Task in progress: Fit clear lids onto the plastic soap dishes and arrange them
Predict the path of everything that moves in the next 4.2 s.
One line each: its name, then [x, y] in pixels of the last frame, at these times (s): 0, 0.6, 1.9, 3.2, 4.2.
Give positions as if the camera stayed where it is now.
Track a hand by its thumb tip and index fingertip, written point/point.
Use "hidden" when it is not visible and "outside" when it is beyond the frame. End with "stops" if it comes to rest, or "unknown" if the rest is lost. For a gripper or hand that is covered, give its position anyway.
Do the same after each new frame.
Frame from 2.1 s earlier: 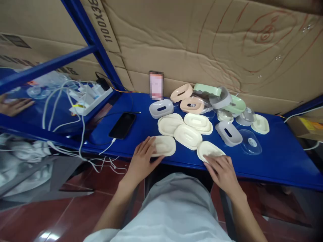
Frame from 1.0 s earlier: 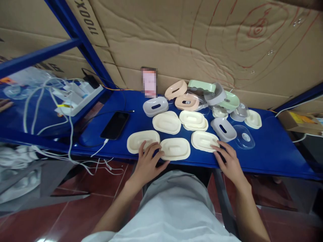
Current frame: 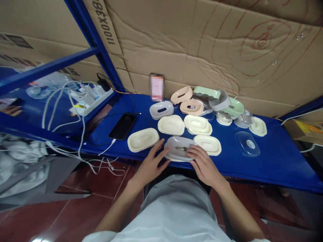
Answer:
gray slotted soap dish: [180, 149] [179, 145] [180, 148] [177, 148] [252, 147]
clear plastic lid: [247, 143] [247, 143] hidden [178, 146] [254, 146]
left hand: [167, 159]/[170, 148] [170, 159]/[174, 149] [169, 159]/[171, 151] [170, 156]/[170, 143] [150, 153]/[147, 140]

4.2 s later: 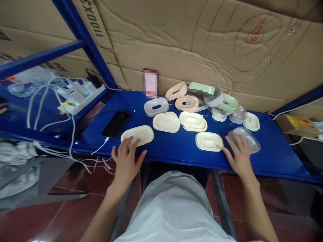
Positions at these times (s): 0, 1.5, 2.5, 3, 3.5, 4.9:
cream soap dish base: [209, 141] [175, 150] hidden hidden hidden hidden
pink slotted soap dish: [187, 103] [177, 141] [178, 142] [178, 142] [179, 143] [175, 143]
clear plastic lid: hidden [192, 107] [191, 106] [190, 105] [188, 109] [176, 139]
left hand: [144, 150]/[141, 138] [169, 152]/[174, 141] [166, 153]/[171, 146] [170, 152]/[173, 145] [170, 152]/[173, 145] [168, 152]/[170, 140]
right hand: [220, 150]/[220, 138] [185, 152]/[180, 144] [191, 113]/[192, 101] [192, 112]/[192, 97] [190, 119]/[191, 108] [187, 154]/[185, 140]

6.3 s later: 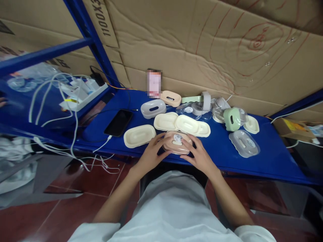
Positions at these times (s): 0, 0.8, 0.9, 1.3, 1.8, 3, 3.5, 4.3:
cream soap dish base: [139, 136] [139, 136] [139, 136] [140, 135] [157, 141] [171, 143] [172, 144] [176, 155]
pink slotted soap dish: [178, 143] [179, 143] [179, 143] [279, 149] [272, 151] stops
gray slotted soap dish: [206, 101] [206, 101] [206, 101] [206, 101] [206, 101] [206, 101] [217, 95] [177, 144]
clear plastic lid: [178, 141] [179, 142] [179, 142] [282, 149] [273, 149] stops
left hand: [169, 150]/[171, 139] [170, 152]/[171, 141] [170, 152]/[170, 140] [160, 149]/[163, 140] [157, 152]/[160, 150] [167, 153]/[168, 151] [168, 154]/[169, 151] [169, 156]/[174, 145]
right hand: [183, 156]/[181, 140] [183, 157]/[182, 140] [184, 157]/[182, 141] [261, 155]/[294, 151] [235, 148]/[240, 135] [200, 122]/[200, 110] [217, 101]/[225, 93] [191, 146]/[190, 134]

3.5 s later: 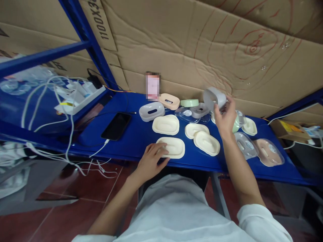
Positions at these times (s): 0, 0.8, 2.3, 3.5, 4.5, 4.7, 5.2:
cream soap dish base: [171, 147] [176, 159] hidden hidden hidden hidden hidden
cream soap dish base: [166, 125] [166, 125] [166, 125] [165, 125] [187, 135] stops
gray slotted soap dish: [215, 98] [176, 147] [175, 148] [156, 149] [140, 122] stops
green slotted soap dish: [190, 103] [190, 103] [190, 103] [190, 103] [190, 104] [191, 105] [198, 126]
gray slotted soap dish: [152, 112] [152, 112] [152, 112] [152, 112] [163, 123] [159, 129] [155, 135]
clear plastic lid: [186, 114] [186, 114] [176, 146] [156, 148] [139, 120] stops
left hand: [167, 157]/[168, 154] [168, 159]/[173, 148] [169, 160]/[164, 137] [154, 162]/[151, 146] [164, 140]/[164, 129] [160, 141]/[160, 136] [150, 151]/[154, 145]
right hand: [215, 103]/[223, 96] [190, 150]/[189, 137] [190, 155]/[185, 142] [175, 148]/[169, 132] [181, 118]/[181, 108] [186, 111]/[186, 106] [203, 137]/[200, 129]

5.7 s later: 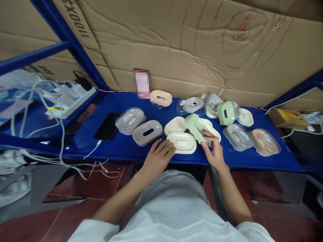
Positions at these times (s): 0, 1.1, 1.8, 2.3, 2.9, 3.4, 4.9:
cream soap dish base: [182, 143] [176, 160] [174, 159] hidden hidden hidden hidden
green slotted soap dish: [197, 128] [176, 149] [173, 147] [173, 147] [172, 148] [172, 149] [131, 111]
clear plastic lid: [185, 106] [184, 106] [190, 138] [173, 145] [173, 146] [173, 146] [130, 108]
left hand: [170, 152]/[177, 149] [169, 159]/[170, 156] [166, 157]/[167, 153] [166, 157]/[166, 142] [166, 157]/[164, 144] [166, 157]/[164, 144] [139, 123]/[121, 110]
right hand: [202, 144]/[203, 139] [182, 112]/[187, 103] [191, 145]/[191, 132] [182, 158]/[174, 148] [181, 159]/[172, 150] [180, 160]/[171, 153] [182, 152]/[177, 141]

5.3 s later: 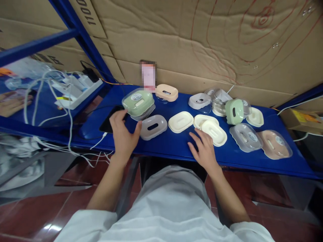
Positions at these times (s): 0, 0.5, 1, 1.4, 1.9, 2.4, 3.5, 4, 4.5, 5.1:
cream soap dish base: [214, 133] [212, 134] [191, 143] [185, 152] hidden hidden hidden hidden hidden hidden
cream soap dish base: [205, 122] [205, 122] [205, 122] [205, 122] [205, 122] [205, 122] [205, 122] [205, 122] [205, 123] [191, 132]
gray slotted soap dish: [153, 126] [163, 142] [167, 139] [185, 142] [184, 141] [179, 142] [176, 144] [174, 144] [133, 133] [132, 133]
clear plastic lid: hidden [213, 96] [213, 96] [213, 96] [213, 96] [213, 96] [176, 142] [173, 143] [132, 131] [131, 131]
left hand: [143, 123]/[127, 107] [156, 152]/[157, 149] [158, 150]/[159, 145] [179, 154]/[181, 149] [176, 153]/[178, 148] [171, 153]/[173, 148] [171, 154]/[169, 137] [166, 154]/[164, 142] [137, 144]/[123, 135] [182, 149]/[188, 141]
right hand: [189, 144]/[188, 134] [212, 146]/[211, 140] [195, 156]/[192, 146] [190, 156]/[188, 144] [188, 124]/[186, 114] [203, 98]/[211, 90] [182, 157]/[178, 144] [184, 156]/[179, 141] [204, 134]/[204, 126] [201, 113]/[197, 105]

